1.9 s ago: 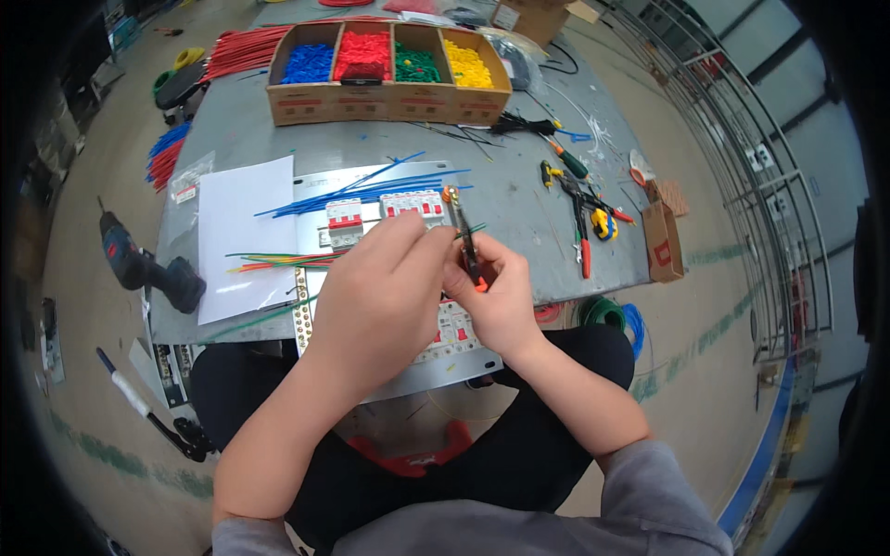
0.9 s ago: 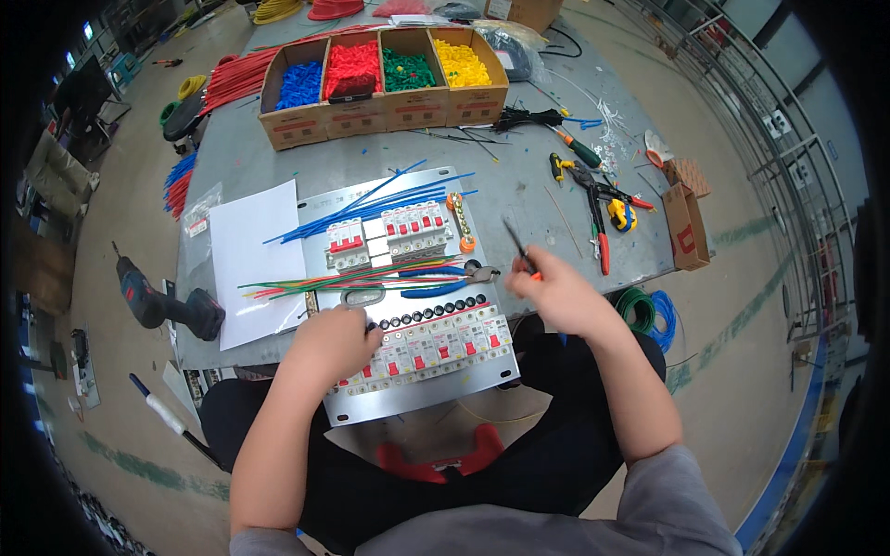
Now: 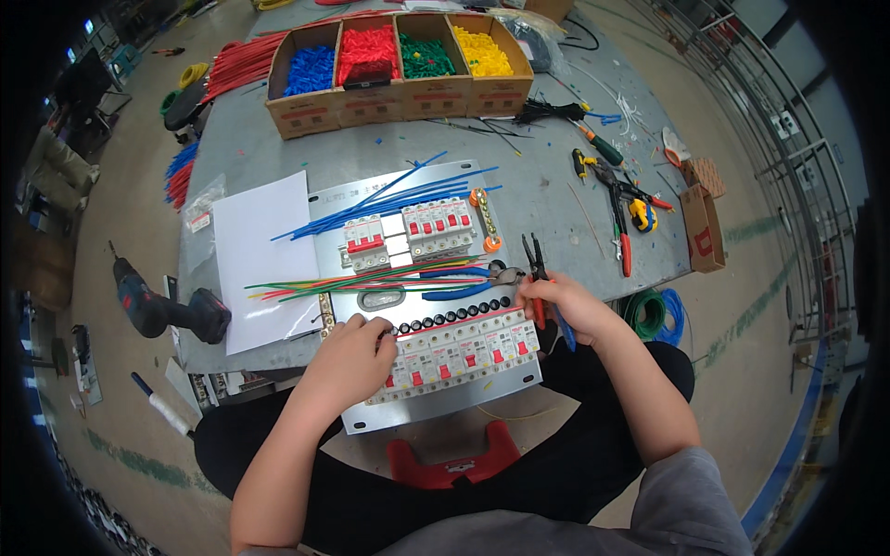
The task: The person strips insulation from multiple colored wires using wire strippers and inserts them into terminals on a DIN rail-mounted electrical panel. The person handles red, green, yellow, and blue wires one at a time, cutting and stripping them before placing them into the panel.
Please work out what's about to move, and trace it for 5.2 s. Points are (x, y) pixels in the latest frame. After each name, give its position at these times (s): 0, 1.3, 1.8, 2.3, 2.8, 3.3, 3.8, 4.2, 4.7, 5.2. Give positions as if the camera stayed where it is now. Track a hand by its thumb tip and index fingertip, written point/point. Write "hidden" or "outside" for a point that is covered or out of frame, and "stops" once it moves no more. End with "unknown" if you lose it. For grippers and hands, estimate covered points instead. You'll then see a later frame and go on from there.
orange and blue wire stripper: (540, 277) (580, 282) (518, 358) (529, 367) (542, 359) (555, 362) (567, 340) (658, 212) (631, 222) (663, 237)
red wire: (434, 328) (384, 369) (408, 389) (432, 396) (436, 393) (442, 396) (433, 398) (304, 337) (389, 289) hidden
bundle of red, green and yellow wires: (367, 281) (367, 281) (367, 281) (367, 281) (367, 281) (367, 281) (367, 281) (367, 281) (367, 281) (392, 277)
left hand: (388, 339)/(385, 333) (444, 354)/(457, 346) (456, 396)/(480, 380) (474, 407)/(500, 387) (474, 406)/(507, 383) (502, 401)/(523, 384) (498, 395)/(538, 363) (406, 280)/(415, 256) (473, 284)/(478, 274) (388, 294)/(393, 266)
right hand: (522, 288)/(523, 299) (552, 331)/(533, 299) (512, 350)/(507, 322) (522, 352)/(521, 325) (525, 350)/(525, 319) (522, 340)/(540, 318) (530, 312)/(553, 307) (646, 191)/(640, 202) (613, 219)/(606, 218) (644, 243)/(632, 234)

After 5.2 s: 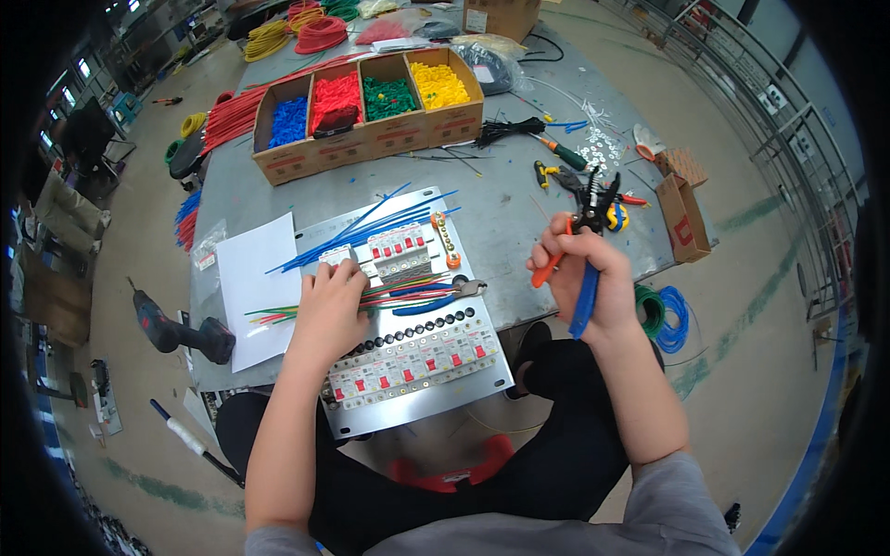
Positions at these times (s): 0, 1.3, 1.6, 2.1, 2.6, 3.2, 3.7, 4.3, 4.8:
orange and blue wire stripper: (588, 227) (557, 272) (553, 268) (547, 275) (542, 289) (508, 305) (518, 301) (516, 305) (515, 308)
bundle of red, green and yellow wires: (364, 297) (347, 306) (368, 332) (379, 334) (388, 337) stops
left hand: (362, 313)/(364, 288) (316, 325)/(312, 321) (342, 344)/(336, 336) (356, 351)/(350, 341) (359, 352)/(364, 337) (373, 347)/(375, 334) (377, 344)/(379, 337) (384, 345)/(383, 336) (422, 328)/(402, 334)
right hand: (567, 236)/(557, 230) (538, 295)/(535, 280) (536, 294)/(536, 278) (524, 299)/(529, 284) (513, 305)/(520, 295) (484, 322)/(494, 316) (496, 309)/(501, 306) (493, 313)/(486, 306) (492, 317)/(487, 311)

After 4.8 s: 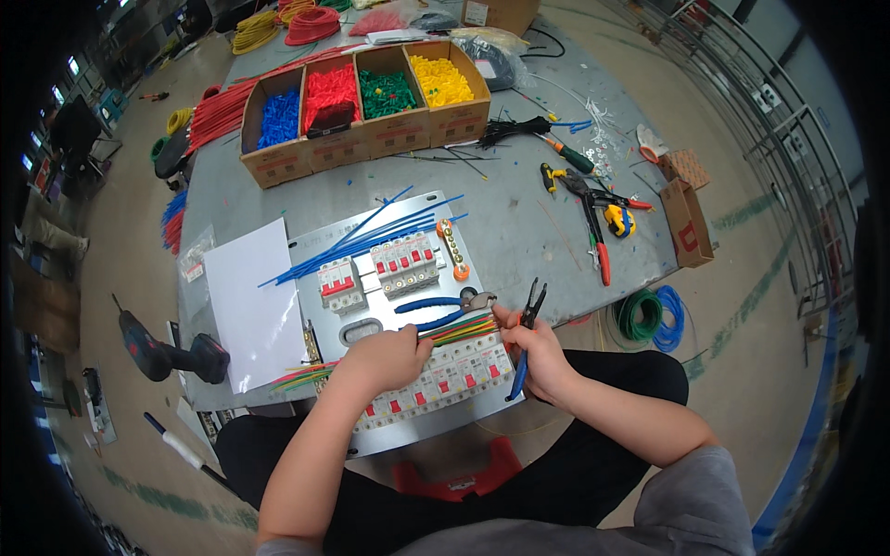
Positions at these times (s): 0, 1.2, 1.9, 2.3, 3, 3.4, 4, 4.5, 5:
orange and blue wire stripper: (527, 321) (552, 238) (561, 267) (486, 345) (476, 338) (451, 362) (441, 357) (439, 360) (459, 354)
bundle of red, green and yellow wires: (392, 352) (410, 361) stops
blue wire: hidden (378, 205) (378, 280) (376, 353) (278, 420) (343, 403) (343, 402) (327, 399) (340, 400)
left hand: (431, 343)/(408, 347) (365, 215)/(360, 211) (393, 283)/(403, 259) (401, 350)/(395, 337) (327, 416)/(317, 403) (401, 408)/(404, 398) (397, 400)/(396, 380) (392, 400)/(394, 380) (409, 402)/(416, 376)
right hand: (503, 331)/(498, 324) (534, 237)/(519, 239) (533, 322)/(496, 246) (464, 400)/(423, 339) (469, 353)/(436, 290) (450, 335)/(416, 302) (441, 339)/(403, 299) (423, 340)/(389, 304) (427, 322)/(426, 309)

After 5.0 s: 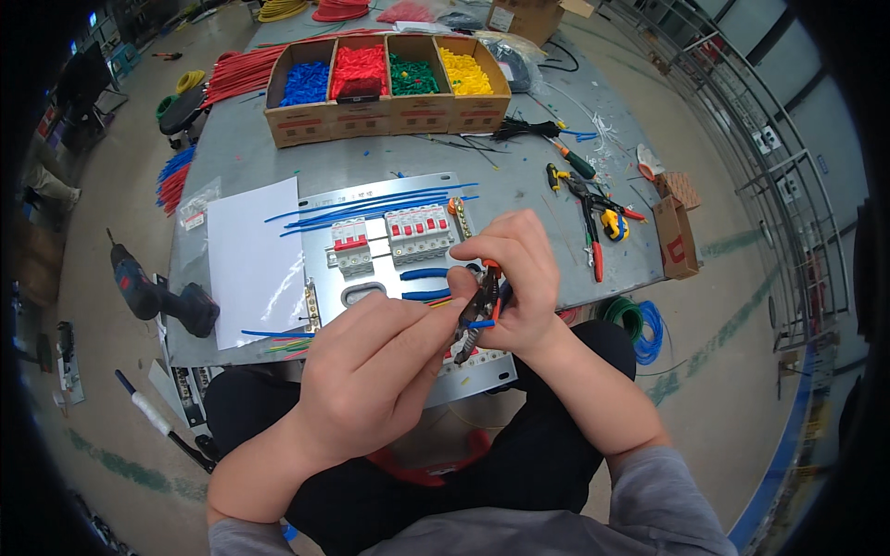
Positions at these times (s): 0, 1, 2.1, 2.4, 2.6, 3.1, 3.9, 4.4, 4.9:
orange and blue wire stripper: (484, 302) (497, 300) (583, 200) (580, 196) (579, 200) (581, 198) (564, 193) (562, 197) (557, 198)
blue wire: (367, 332) (385, 333) (339, 254) (361, 230) hidden hidden hidden hidden hidden
left hand: (435, 341)/(455, 306) (444, 336)/(467, 306) (407, 241)/(412, 228) (413, 215)/(421, 202) (426, 220)/(431, 204) (384, 194)/(383, 184) (347, 207)/(347, 203) stops
right hand: (453, 271)/(460, 253) (466, 269)/(480, 258) (561, 181)/(557, 201) (556, 181)/(554, 192) (557, 186)/(555, 199) (554, 187)/(553, 200) (539, 187)/(536, 198) (538, 191)/(535, 203) (533, 193)/(529, 205)

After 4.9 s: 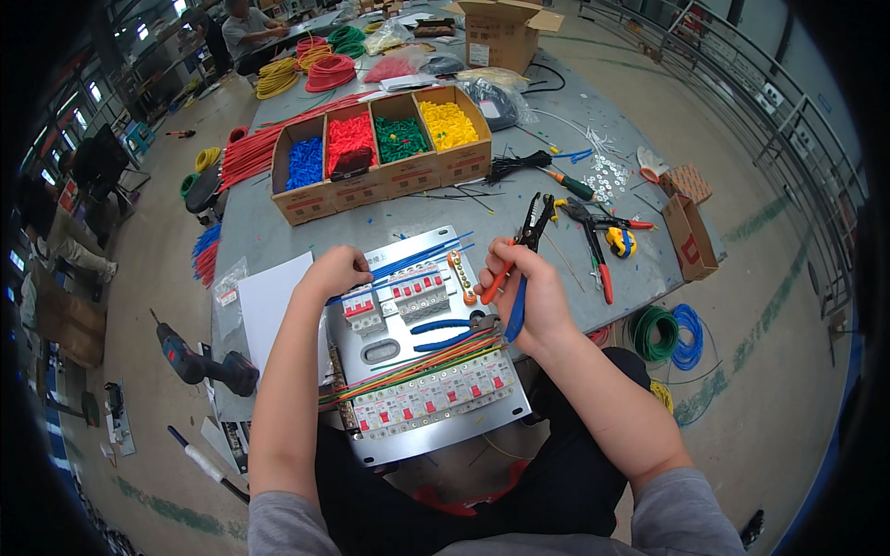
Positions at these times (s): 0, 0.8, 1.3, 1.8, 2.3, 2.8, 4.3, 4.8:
orange and blue wire stripper: (526, 242) (520, 246) (526, 238) (490, 303) (460, 340) (473, 336) (464, 370) (474, 349)
blue wire: hidden (378, 261) (385, 198) (347, 351) (326, 372) (336, 375) (365, 396) (355, 388)
left hand: (365, 275)/(362, 273) (359, 270)/(357, 269) (368, 223)/(363, 218) (385, 345)/(377, 332) (390, 356)/(389, 338) (404, 370)/(415, 342) (413, 405)/(433, 374) (420, 385)/(431, 357)
right hand: (501, 243)/(500, 254) (494, 250)/(489, 257) (496, 250)/(492, 248) (464, 327)/(434, 296) (420, 369)/(406, 336) (461, 343)/(446, 304) (452, 356)/(440, 334) (427, 339)/(459, 328)

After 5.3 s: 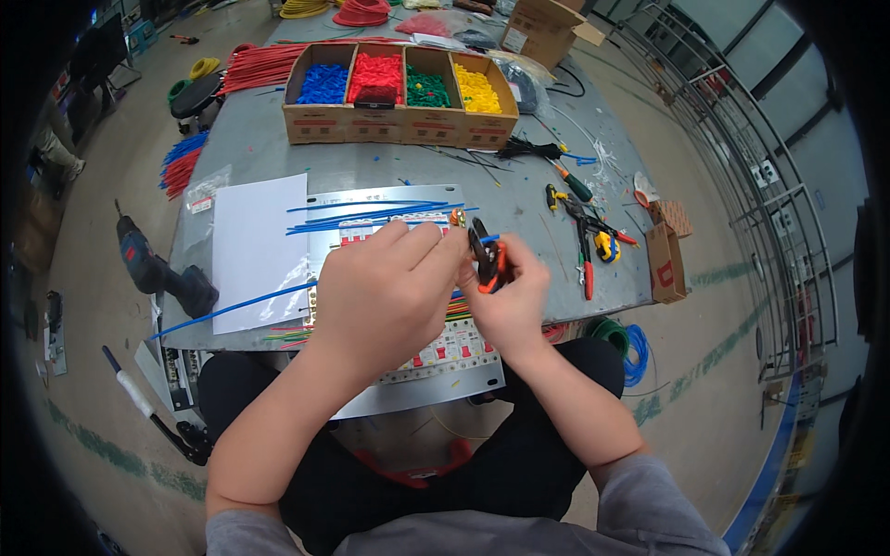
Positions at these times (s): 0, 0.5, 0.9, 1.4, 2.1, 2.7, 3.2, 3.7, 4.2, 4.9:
orange and blue wire stripper: (487, 264) (491, 259) (502, 256) (490, 275) (504, 291) (486, 295) (476, 280) (493, 312) (496, 321) (492, 319)
blue wire: (324, 282) (326, 272) (335, 269) (333, 283) (375, 310) (369, 300) (342, 299) (394, 309) (403, 315) (397, 315)
left hand: (444, 262)/(455, 242) (449, 259)/(463, 234) (456, 259)/(470, 235) (457, 268)/(466, 242) (452, 315)/(484, 278) (439, 294)/(463, 266) (434, 279)/(457, 251) (441, 326)/(471, 301) (441, 334)/(470, 313) (439, 339)/(480, 302)
right hand: (446, 259)/(474, 259) (453, 271)/(460, 284) (459, 263)/(473, 264) (463, 284)/(448, 288) (476, 294)/(494, 273) (446, 308)/(475, 299) (442, 305)/(450, 308) (488, 312)/(498, 285) (491, 321)/(504, 288) (482, 316)/(499, 292)

